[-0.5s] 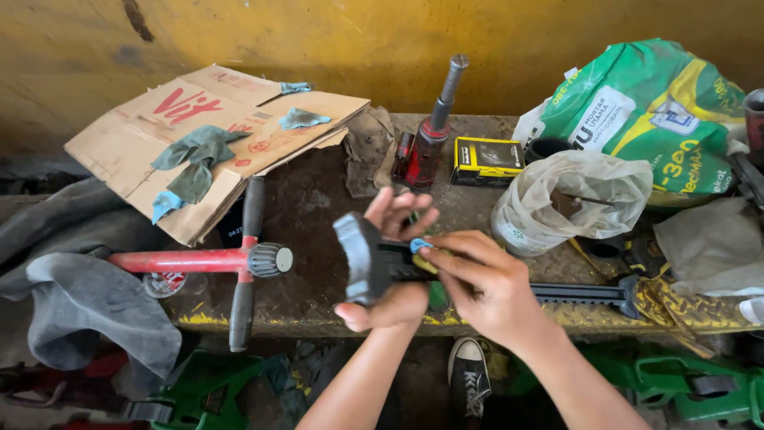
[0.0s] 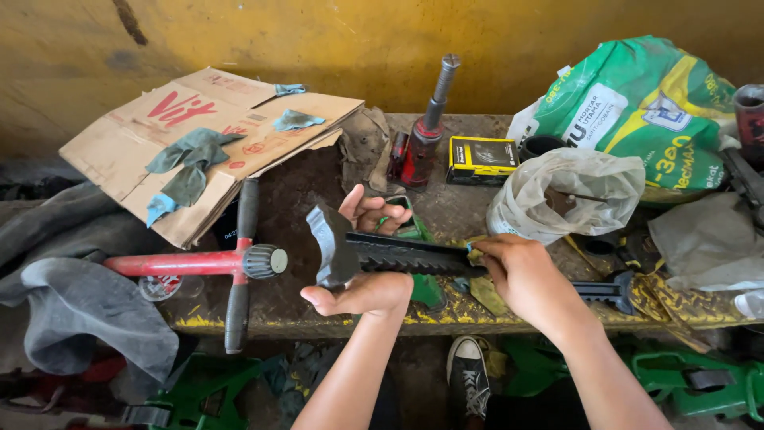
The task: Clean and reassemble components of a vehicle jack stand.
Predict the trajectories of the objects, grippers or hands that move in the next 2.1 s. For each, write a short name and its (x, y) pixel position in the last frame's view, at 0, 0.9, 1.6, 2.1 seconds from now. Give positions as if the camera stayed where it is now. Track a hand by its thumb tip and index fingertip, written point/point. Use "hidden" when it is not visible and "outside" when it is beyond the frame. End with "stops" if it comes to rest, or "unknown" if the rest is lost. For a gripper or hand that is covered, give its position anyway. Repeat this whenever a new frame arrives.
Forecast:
black toothed ratchet bar with saddle: (388, 253) (368, 247) (373, 249) (397, 260)
small blue and yellow cleaning rag: (475, 252) (437, 259) (414, 271) (429, 282)
left hand: (300, 297)/(358, 189) (274, 269)/(352, 205) (296, 269)/(381, 199) (352, 298)/(443, 213)
right hand: (484, 260)/(475, 245) (446, 272)/(436, 251) (431, 275)/(415, 260) (441, 284)/(428, 268)

